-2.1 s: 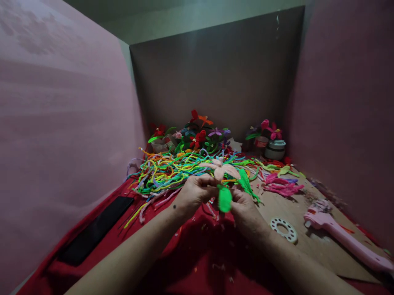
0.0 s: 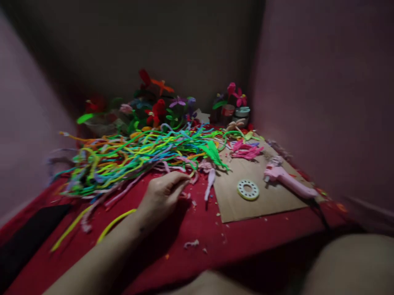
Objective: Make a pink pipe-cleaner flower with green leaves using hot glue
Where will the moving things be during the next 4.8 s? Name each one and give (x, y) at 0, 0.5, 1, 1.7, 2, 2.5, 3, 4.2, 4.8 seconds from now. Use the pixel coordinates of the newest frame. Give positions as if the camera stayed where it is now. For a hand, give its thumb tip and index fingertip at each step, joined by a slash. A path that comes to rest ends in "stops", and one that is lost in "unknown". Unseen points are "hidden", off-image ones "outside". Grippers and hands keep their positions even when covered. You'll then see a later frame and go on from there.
pile of colourful pipe cleaners: (139, 157) (139, 157) (139, 157) (136, 146) (138, 144) (139, 141) (140, 141) (124, 143) (139, 145)
left hand: (188, 181)/(191, 180) (173, 169)/(175, 169) (151, 171)/(159, 169) (142, 163)/(150, 158) (142, 168)/(148, 159) (138, 159)/(143, 154) (138, 167)/(145, 156) unknown

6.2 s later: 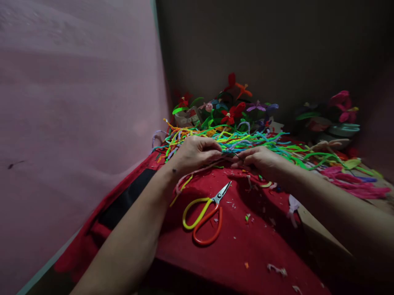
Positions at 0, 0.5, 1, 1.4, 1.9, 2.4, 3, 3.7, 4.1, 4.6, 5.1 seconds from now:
thin dark stem wire: (229, 154) (250, 163) (260, 175) (254, 168) (260, 174) (247, 164) (246, 168) (262, 168) (269, 178) stops
left hand: (221, 155)/(220, 159) (247, 174)/(244, 174) (254, 179)/(252, 182) (250, 174)/(254, 177) (261, 182)/(261, 189) (252, 162)/(253, 166) (251, 166)/(251, 165) (264, 167)/(264, 171) (273, 176)/(273, 180) (276, 180)/(277, 190) (275, 179)/(269, 196)
right hand: (243, 165)/(235, 161) (247, 181)/(245, 183) (268, 182)/(264, 190) (274, 172)/(270, 166) (283, 168)/(278, 168) (255, 179)/(255, 184) (251, 182)/(250, 186) (279, 169)/(278, 163) (279, 171)/(276, 168) (279, 171)/(274, 168) (279, 174)/(274, 171)

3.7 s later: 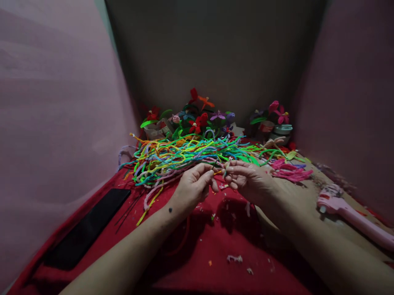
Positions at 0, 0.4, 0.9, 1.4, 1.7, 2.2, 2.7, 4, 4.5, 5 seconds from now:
roll of green floral tape on white spool: (298, 212) (298, 212) (298, 212) (298, 212) (298, 212) (290, 211) (278, 202) (248, 191) (249, 192) (254, 195)
thin dark stem wire: (215, 172) (221, 181) (221, 182) (220, 180) (221, 180) (222, 181) (233, 186) (215, 194) (214, 192) (231, 190)
small white flower stamen bunch: (228, 165) (226, 167) (227, 168) (225, 170) (226, 171) (227, 170) (240, 164) (218, 154) (212, 152) (239, 177)
left hand: (215, 172)/(217, 174) (222, 178)/(224, 181) (224, 181)/(227, 189) (224, 181)/(222, 196) (226, 181)/(223, 194) (224, 178)/(221, 189) (238, 177)/(242, 187) (223, 169)/(224, 175) (213, 165)/(216, 168) (239, 182)/(239, 197)
right hand: (227, 171)/(227, 167) (226, 173)/(225, 170) (226, 173)/(223, 171) (225, 175)/(223, 174) (224, 176)/(223, 175) (291, 212)/(273, 197) (278, 210)/(272, 175) (238, 189)/(227, 189) (238, 190)/(240, 201) (243, 184)/(249, 196)

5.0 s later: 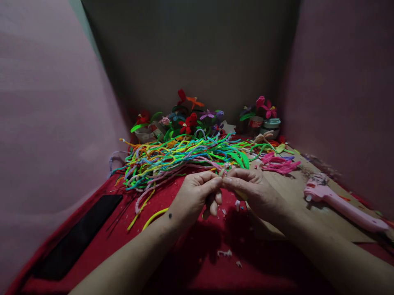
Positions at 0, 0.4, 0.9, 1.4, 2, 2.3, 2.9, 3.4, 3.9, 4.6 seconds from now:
roll of green floral tape on white spool: (236, 189) (240, 191) (245, 194) (244, 194) (242, 194) (243, 192) (241, 195) stops
thin dark stem wire: (215, 187) (220, 185) (224, 184) (224, 184) (223, 184) (222, 185) (220, 182) (218, 185) (221, 187) (220, 183)
small white flower stamen bunch: (223, 173) (227, 172) (229, 172) (229, 172) (229, 171) (231, 170) (231, 170) (228, 169) (229, 172) (227, 173)
left hand: (223, 178)/(224, 193) (226, 182)/(226, 194) (230, 184)/(227, 200) (230, 186)/(228, 199) (225, 179)/(226, 191) (229, 185)/(222, 173) (221, 186)/(226, 181) (225, 178)/(224, 180) (221, 186)/(221, 192) (224, 182)/(222, 193)
right hand: (226, 180)/(233, 192) (227, 177)/(229, 188) (228, 179)/(227, 185) (229, 177)/(224, 183) (227, 178)/(226, 189) (230, 175)/(226, 184) (228, 178)/(229, 193) (228, 177)/(224, 179) stops

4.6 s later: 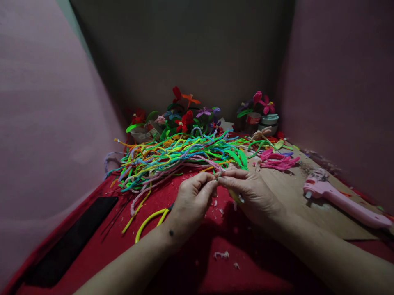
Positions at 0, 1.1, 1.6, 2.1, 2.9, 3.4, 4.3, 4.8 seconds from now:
left hand: (219, 181)/(217, 193) (222, 183)/(223, 194) (220, 184)/(219, 197) (223, 188)/(223, 195) (225, 188)/(226, 196) (222, 183)/(219, 197) (224, 188)/(223, 200) (223, 184)/(223, 196)
right hand: (221, 181)/(220, 177) (224, 180)/(228, 183) (223, 182)/(225, 190) (222, 182)/(222, 182) (226, 182)/(227, 180) (224, 187)/(222, 184) (224, 179)/(226, 181) (224, 183)/(224, 180)

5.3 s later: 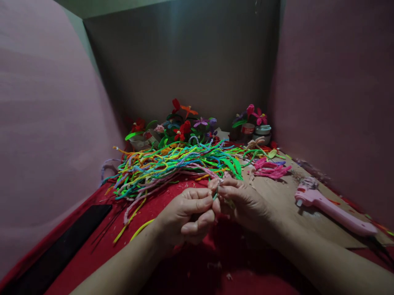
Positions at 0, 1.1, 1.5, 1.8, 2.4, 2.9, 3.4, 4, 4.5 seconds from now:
thin dark stem wire: (214, 198) (212, 192) (211, 193) (212, 193) (209, 195) (212, 192) stops
left hand: (213, 197)/(218, 209) (217, 192)/(219, 203) (214, 191)/(215, 201) (217, 195)/(215, 206) (216, 191)/(213, 202) (218, 190)/(219, 197) (218, 189)/(220, 192) (212, 190)/(215, 200) (218, 192)/(211, 198)

